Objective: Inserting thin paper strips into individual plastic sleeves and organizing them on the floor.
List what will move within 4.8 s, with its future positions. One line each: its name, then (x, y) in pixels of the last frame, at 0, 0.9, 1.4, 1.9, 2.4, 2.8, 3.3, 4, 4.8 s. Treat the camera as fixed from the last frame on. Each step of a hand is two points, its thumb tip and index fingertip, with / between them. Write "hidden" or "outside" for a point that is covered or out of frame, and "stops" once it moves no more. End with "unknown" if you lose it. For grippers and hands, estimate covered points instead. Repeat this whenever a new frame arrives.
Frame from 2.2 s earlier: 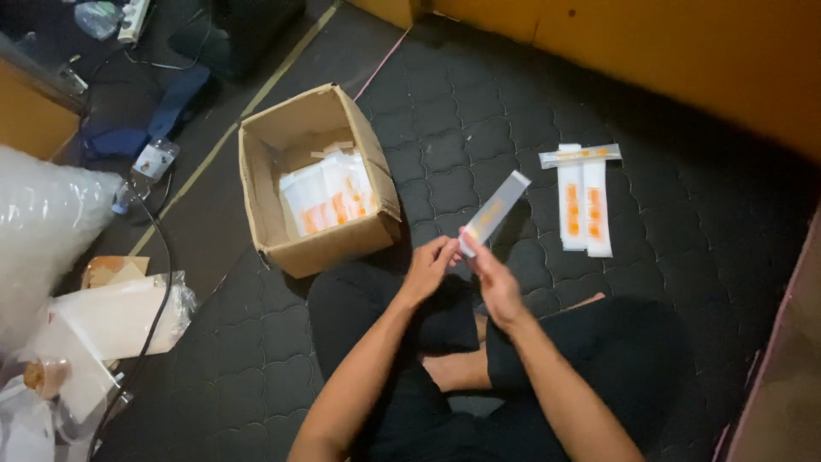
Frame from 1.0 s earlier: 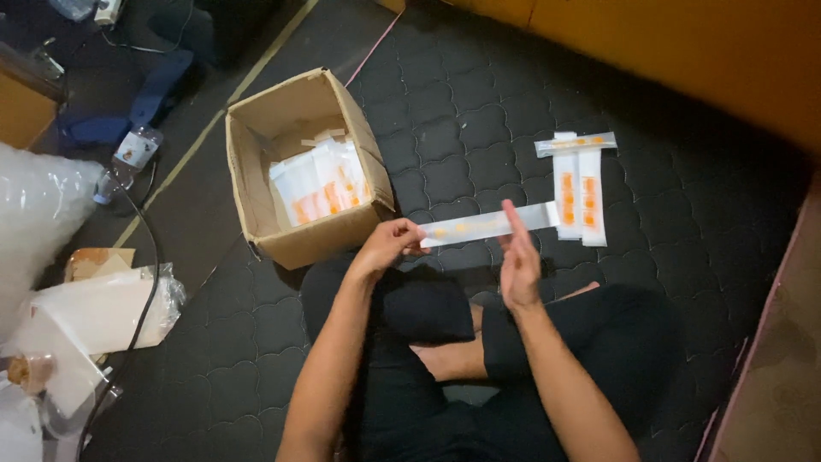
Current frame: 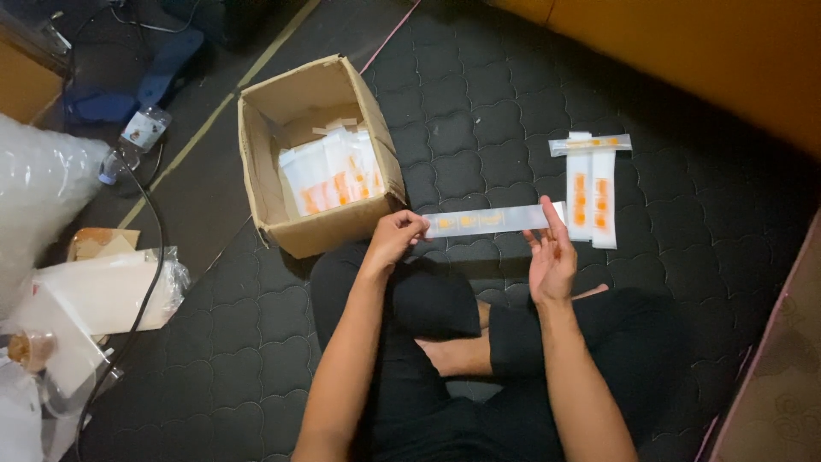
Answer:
clear plastic sleeve with orange print: (494, 219) (495, 221) (513, 238) (502, 245) (489, 249) (483, 246) (481, 248) (480, 247) (527, 222)
left hand: (429, 226)/(429, 226) (428, 230)/(430, 228) (472, 262)/(475, 248) (492, 216)/(495, 216) (480, 185)/(480, 187) (478, 182)/(478, 183) (477, 182)/(477, 182) (475, 184)/(476, 184) (463, 237)/(468, 219)
right hand: (565, 230)/(551, 201) (568, 229)/(551, 201) (527, 194)/(508, 201) (514, 222)/(482, 236) (513, 262)/(482, 262) (503, 288)/(472, 293) (501, 288)/(471, 294) (498, 287)/(469, 292) (573, 225)/(578, 215)

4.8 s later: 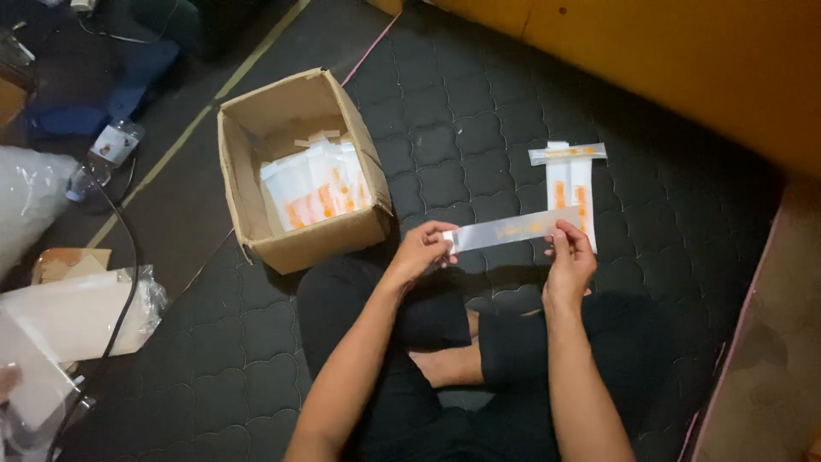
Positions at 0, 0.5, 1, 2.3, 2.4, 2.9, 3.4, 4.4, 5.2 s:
clear plastic sleeve with orange print: (513, 230) (498, 248) (507, 220) (477, 233) (480, 233) (481, 238) (483, 238) (492, 234) (473, 247)
left hand: (451, 246)/(455, 229) (461, 248)/(465, 243) (444, 229)/(447, 225) (418, 228)/(417, 235) (418, 230)/(416, 236) (424, 234)/(422, 237) (427, 237)/(426, 239) (468, 224)/(470, 214) (462, 185)/(458, 188)
right hand: (557, 232)/(561, 222) (480, 245)/(467, 230) (522, 214)/(497, 197) (536, 233)/(533, 211) (534, 235)/(533, 211) (532, 234)/(535, 213) (531, 232)/(536, 212) (474, 193)/(473, 206) (488, 281)/(473, 276)

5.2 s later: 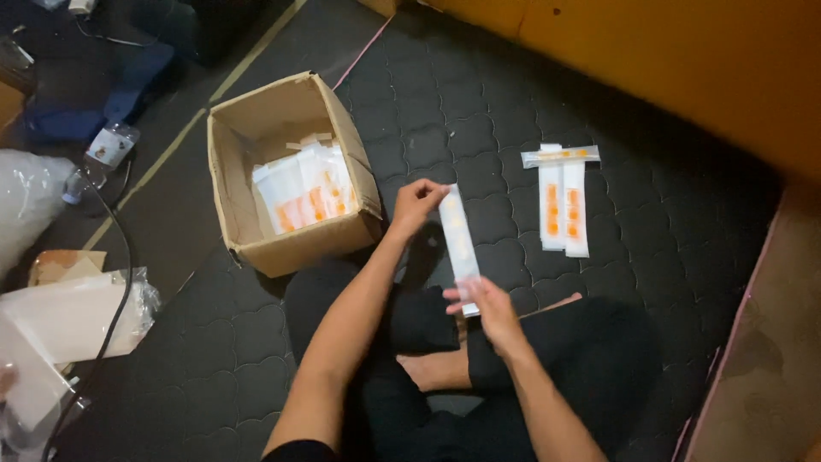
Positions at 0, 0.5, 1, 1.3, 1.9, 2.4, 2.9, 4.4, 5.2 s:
clear plastic sleeve with orange print: (459, 249) (449, 250) (448, 250) (457, 253) (476, 212) (464, 208) (468, 194) (462, 227) (510, 211)
left hand: (449, 186)/(445, 190) (450, 189)/(447, 190) (451, 195)/(449, 193) (454, 201)/(453, 203) (457, 231)/(462, 219) (448, 189)/(456, 190) (467, 178)/(467, 189) (462, 173)/(461, 177) (499, 178)/(501, 183)
right hand: (473, 284)/(459, 278) (447, 301)/(441, 301) (448, 301)/(446, 300) (462, 305)/(457, 307) (514, 199)/(473, 212) (469, 185)/(457, 179) (471, 191)/(458, 188) (467, 285)/(461, 272) (514, 272)/(509, 257)

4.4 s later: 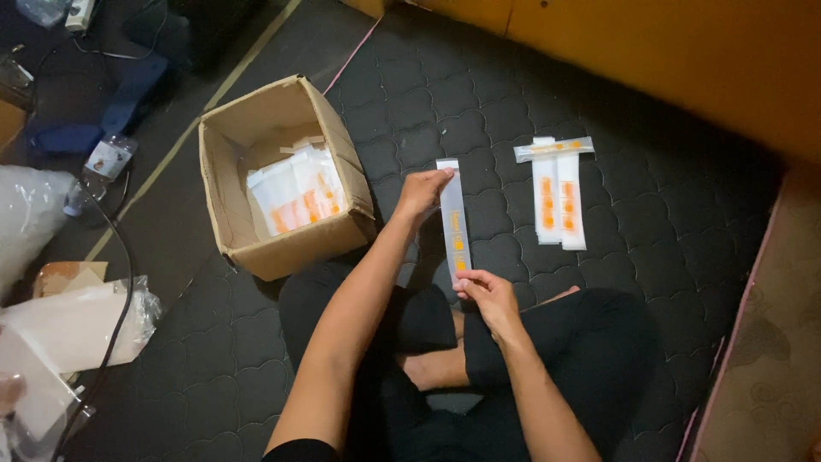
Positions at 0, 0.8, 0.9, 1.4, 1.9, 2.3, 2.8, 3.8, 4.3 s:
clear plastic sleeve with orange print: (454, 226) (499, 211) (518, 209) (541, 206) (543, 196) (536, 196) (537, 198) (542, 189) (539, 188)
left hand: (454, 172)/(454, 176) (492, 176)/(495, 180) (510, 172)/(511, 173) (541, 182)/(520, 175) (526, 166)/(524, 146) (521, 155)/(519, 146) (527, 154)/(523, 146) (507, 160)/(507, 142) (293, 152)/(292, 154)
right hand: (463, 284)/(457, 272) (509, 270)/(504, 255) (529, 264)/(522, 250) (553, 243)/(547, 236) (549, 227)/(541, 227) (545, 221)/(537, 221) (548, 221)/(539, 218) (542, 192)/(556, 194) (322, 179)/(323, 170)

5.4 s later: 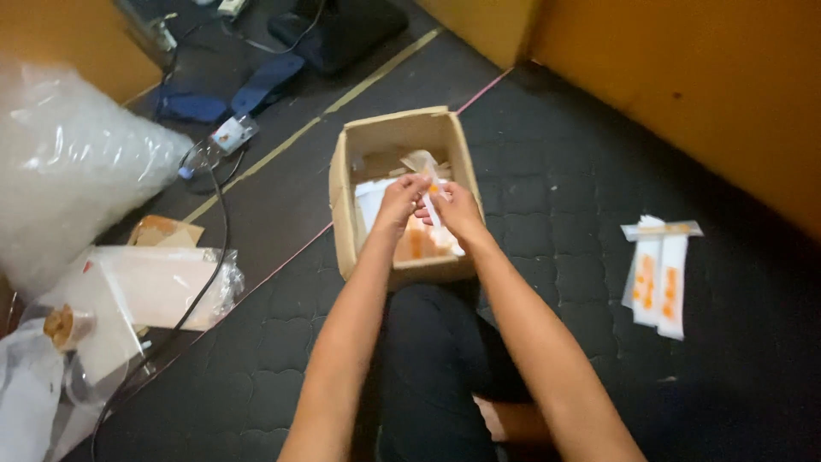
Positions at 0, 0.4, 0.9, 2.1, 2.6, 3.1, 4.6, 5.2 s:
clear plastic sleeve with orange print: (432, 199) (495, 196) (587, 279) (595, 294) (599, 292) (601, 295) (569, 298) (560, 303)
left hand: (430, 180)/(428, 183) (493, 159)/(491, 160) (553, 257)/(547, 255) (543, 285)/(540, 280) (539, 281)/(535, 277) (548, 287)/(544, 282) (584, 240)/(582, 244) (576, 247)/(572, 248)
right hand: (420, 197)/(420, 191) (512, 230)/(501, 227) (637, 294)/(631, 291) (632, 296)/(629, 304) (668, 301)/(666, 303) (662, 300)/(665, 299) (555, 339)/(542, 339) (543, 343)/(530, 340)

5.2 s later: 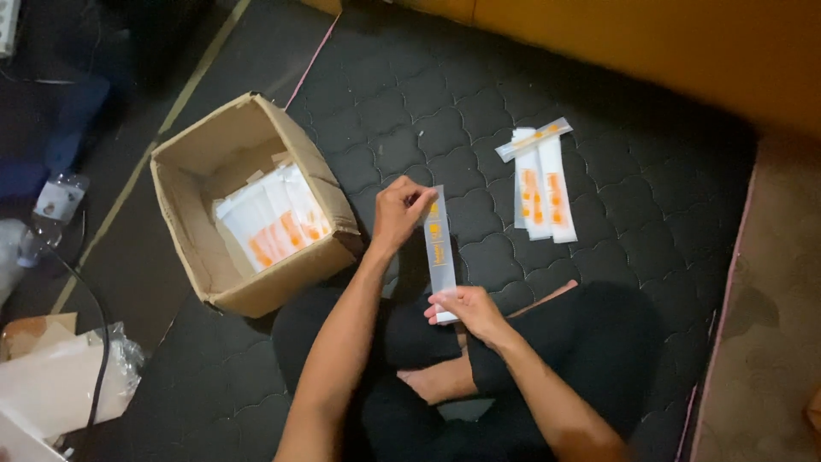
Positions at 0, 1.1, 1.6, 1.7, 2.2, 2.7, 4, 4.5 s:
clear plastic sleeve with orange print: (440, 253) (439, 242) (474, 223) (482, 231) (480, 242) (469, 231) (472, 226) (468, 250)
left hand: (435, 193)/(432, 194) (417, 185)/(418, 185) (415, 242)/(415, 239) (423, 245)/(421, 242) (437, 252)/(435, 250) (411, 247)/(410, 246) (418, 259)/(418, 255) (449, 244)/(453, 230)
right hand: (437, 298)/(428, 298) (453, 284)/(443, 286) (527, 205)/(528, 219) (490, 220)/(491, 221) (457, 240)/(458, 242) (518, 216)/(515, 225) (514, 200)/(510, 205) (455, 213)/(453, 214)

